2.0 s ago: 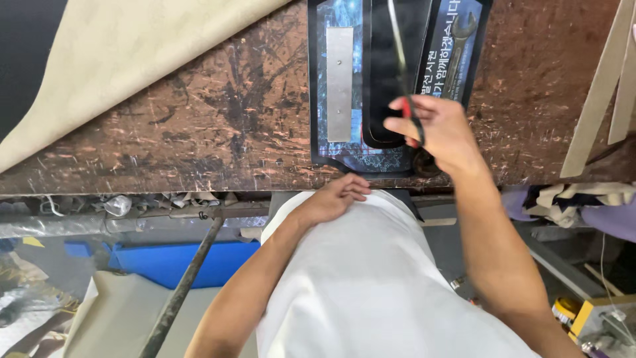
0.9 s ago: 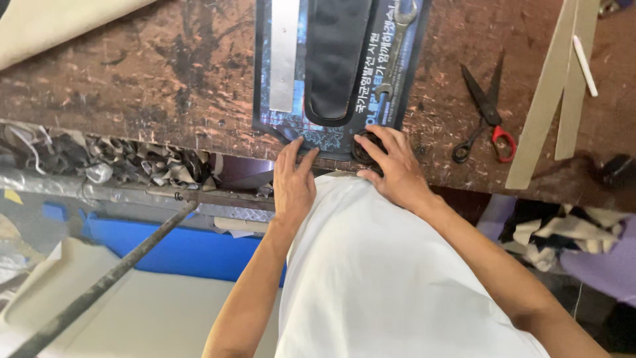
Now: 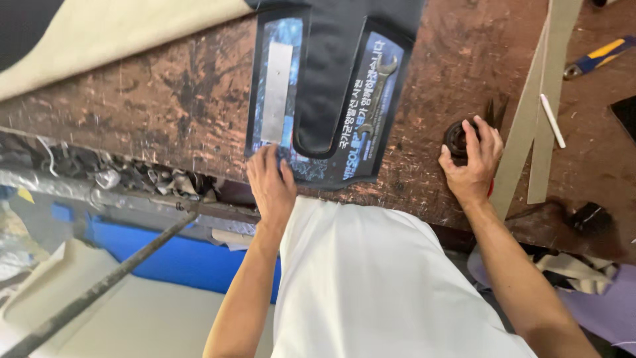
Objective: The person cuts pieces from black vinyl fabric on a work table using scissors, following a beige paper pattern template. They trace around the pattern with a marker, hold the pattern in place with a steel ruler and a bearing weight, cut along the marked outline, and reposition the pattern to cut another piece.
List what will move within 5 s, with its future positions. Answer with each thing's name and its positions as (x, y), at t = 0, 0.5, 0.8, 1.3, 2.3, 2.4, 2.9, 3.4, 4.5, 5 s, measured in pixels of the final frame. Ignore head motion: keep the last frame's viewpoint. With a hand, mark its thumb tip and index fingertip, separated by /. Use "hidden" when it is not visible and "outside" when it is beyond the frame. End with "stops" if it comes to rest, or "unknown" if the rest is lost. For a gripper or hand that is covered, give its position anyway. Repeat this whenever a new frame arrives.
round metal bearing: (460, 139) (496, 133) stops
open-ended steel wrench: (375, 99) (375, 99) (381, 84) (476, 98) (468, 107) stops
flat steel ruler plate: (275, 92) (275, 92) (276, 88) (277, 84) (464, 66) stops
blue printed U-shaped paper template: (313, 169) (313, 169) (313, 169) (313, 169) (313, 169) (311, 167) (319, 150) (416, 102) (294, 90) (294, 88)
white marking pen: (553, 120) (553, 120) (553, 120) (553, 120) (553, 120) (553, 120) (553, 120) (554, 99) (355, 177) (329, 182)
left hand: (284, 163)/(274, 144) (285, 129)/(262, 107) (282, 128)/(261, 108) (286, 122)/(276, 111) (324, 171)/(278, 142) (318, 171)/(281, 146) (309, 159)/(303, 156) (403, 70)/(399, 64) (305, 155)/(291, 130) (308, 162)/(311, 149)
right hand: (445, 148)/(466, 123) (411, 119)/(415, 110) (362, 109)/(361, 91) (449, 109)/(453, 94) (476, 75)/(504, 44) (460, 83)/(478, 55) (415, 142)/(414, 129) (543, 113)/(549, 105) (342, 173)/(339, 173) (320, 180)/(318, 170)

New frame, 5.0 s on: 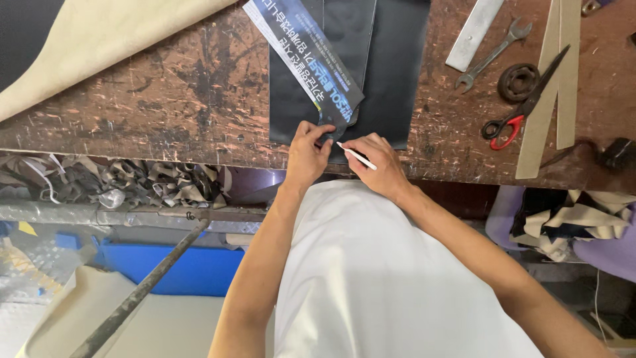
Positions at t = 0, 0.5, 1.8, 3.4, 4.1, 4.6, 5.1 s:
blue printed U-shaped paper template: (311, 65) (313, 65) (444, 116) hidden hidden hidden hidden
white marking pen: (358, 156) (369, 152) (533, 123) outside outside (591, 160) (569, 170)
U-shaped black vinyl piece with beige backing: (338, 154) (338, 154) (338, 154) (338, 154) (329, 138) (326, 140) (318, 125)
left hand: (331, 141)/(333, 126) (332, 142)/(334, 127) (456, 180)/(462, 163) (506, 122)/(497, 110) (405, 147)/(386, 138) (391, 137)/(381, 131) (382, 135)/(382, 125)
right hand: (348, 155)/(345, 146) (355, 151)/(352, 143) (476, 132)/(486, 109) outside outside (543, 152)/(569, 135) (520, 165)/(545, 148)

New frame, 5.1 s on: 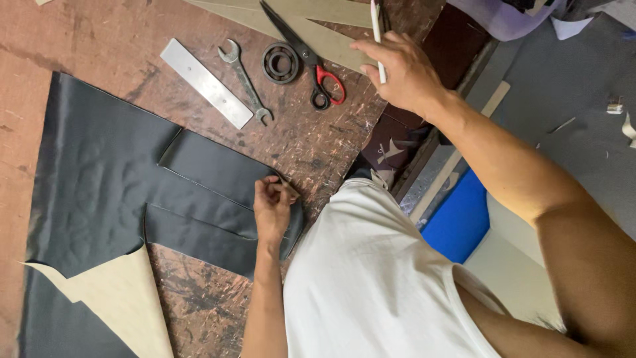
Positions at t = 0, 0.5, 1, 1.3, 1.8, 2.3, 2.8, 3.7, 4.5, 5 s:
white marking pen: (378, 42) (286, 142) (242, 207) (239, 178) (241, 176) (212, 210) (212, 228) (265, 197) stops
U-shaped black vinyl piece with beige backing: (248, 244) (232, 221) (219, 233) (213, 234) (219, 226) (225, 283) (221, 295) (231, 282) stops
left hand: (286, 184)/(279, 178) (258, 257)/(250, 252) (246, 266)/(234, 263) (240, 258)/(226, 268) (251, 251)/(246, 258) (204, 329)/(188, 335) (220, 328)/(210, 330) (232, 306)/(205, 311) (239, 296)/(212, 302) (237, 297)/(211, 303)
right hand: (367, 70)/(354, 44) (288, 161)/(268, 155) (255, 218)/(234, 219) (252, 188)/(230, 191) (255, 186)/(234, 191) (220, 227)/(206, 223) (225, 254)/(211, 242) (262, 221)/(258, 212) (258, 222)/(255, 212) (263, 224)/(252, 213)

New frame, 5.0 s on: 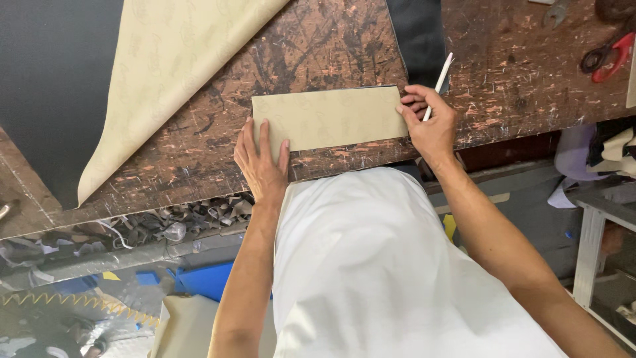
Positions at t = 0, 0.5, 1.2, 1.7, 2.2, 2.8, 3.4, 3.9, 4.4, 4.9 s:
round metal bearing: (615, 8) (615, 8) (615, 8) (615, 8) (615, 8) (615, 8) (615, 8) (615, 8) outside (380, 87)
white marking pen: (438, 87) (438, 84) (438, 82) (440, 81) (440, 83) (438, 85) (437, 84) (573, 16) (488, 41) (409, 64)
left hand: (286, 142)/(264, 121) (285, 142)/(263, 120) (270, 138)/(261, 120) (281, 136)/(262, 116) (281, 140)/(270, 114) (281, 138)/(277, 114) (281, 128)/(274, 112) (284, 122)/(275, 109) (298, 145)/(281, 110) (302, 132)/(284, 108)
right hand: (399, 107)/(407, 88) (401, 106)/(406, 88) (401, 105)/(406, 88) (401, 105)/(407, 88) (402, 106)/(407, 89) (403, 105)/(406, 90) (403, 105)/(405, 89) (517, 39)/(525, 18) (565, 19)/outside (383, 113)/(381, 62)

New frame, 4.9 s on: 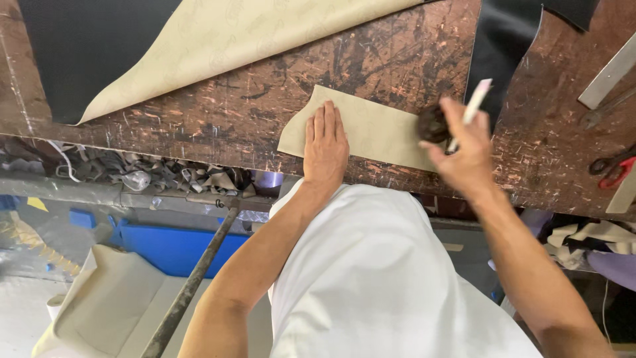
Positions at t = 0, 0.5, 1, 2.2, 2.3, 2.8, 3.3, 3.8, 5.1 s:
round metal bearing: (434, 124) (403, 132) stops
flat steel ruler plate: (611, 72) (611, 72) (611, 72) (611, 72) (611, 72) outside (410, 86) (330, 122) (342, 123)
white marking pen: (469, 115) (481, 108) outside outside outside outside (456, 41) (344, 83) (583, 68)
left hand: (339, 136)/(332, 107) (344, 137)/(334, 108) (340, 130)/(334, 111) (347, 127)/(321, 104) (348, 126)/(323, 104) (352, 125)/(327, 104) (351, 134)/(336, 107) (307, 130)/(290, 85) (302, 155)/(315, 140)
right hand: (425, 148)/(445, 103) (443, 130)/(459, 97) (624, 157)/outside outside outside (614, 33)/(634, 27) (441, 80)/(439, 67) (345, 116)/(342, 99) (562, 82)/(570, 61)

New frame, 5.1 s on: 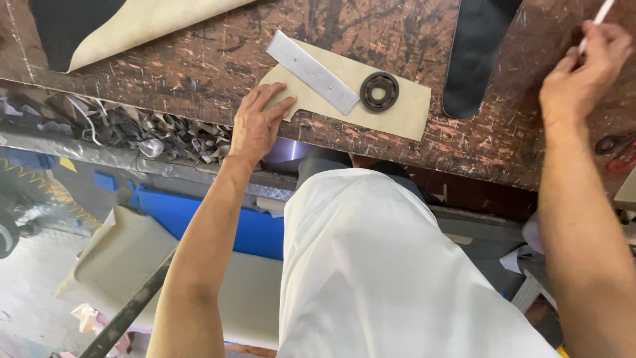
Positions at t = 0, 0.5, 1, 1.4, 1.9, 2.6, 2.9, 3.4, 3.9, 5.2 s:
red and black scissors: (621, 151) (582, 167) (552, 180) (533, 188) (363, 158) (295, 180) (275, 171) (256, 157) (253, 164) (252, 164)
white marking pen: (596, 22) (618, 49) (618, 49) hidden hidden hidden hidden hidden hidden hidden
left hand: (281, 116)/(293, 100) (275, 117)/(293, 100) (274, 123)/(293, 99) (280, 130)/(300, 108) (256, 134)/(270, 111) (278, 109)/(294, 105) (280, 124)/(285, 115) (270, 121)/(290, 126) stops

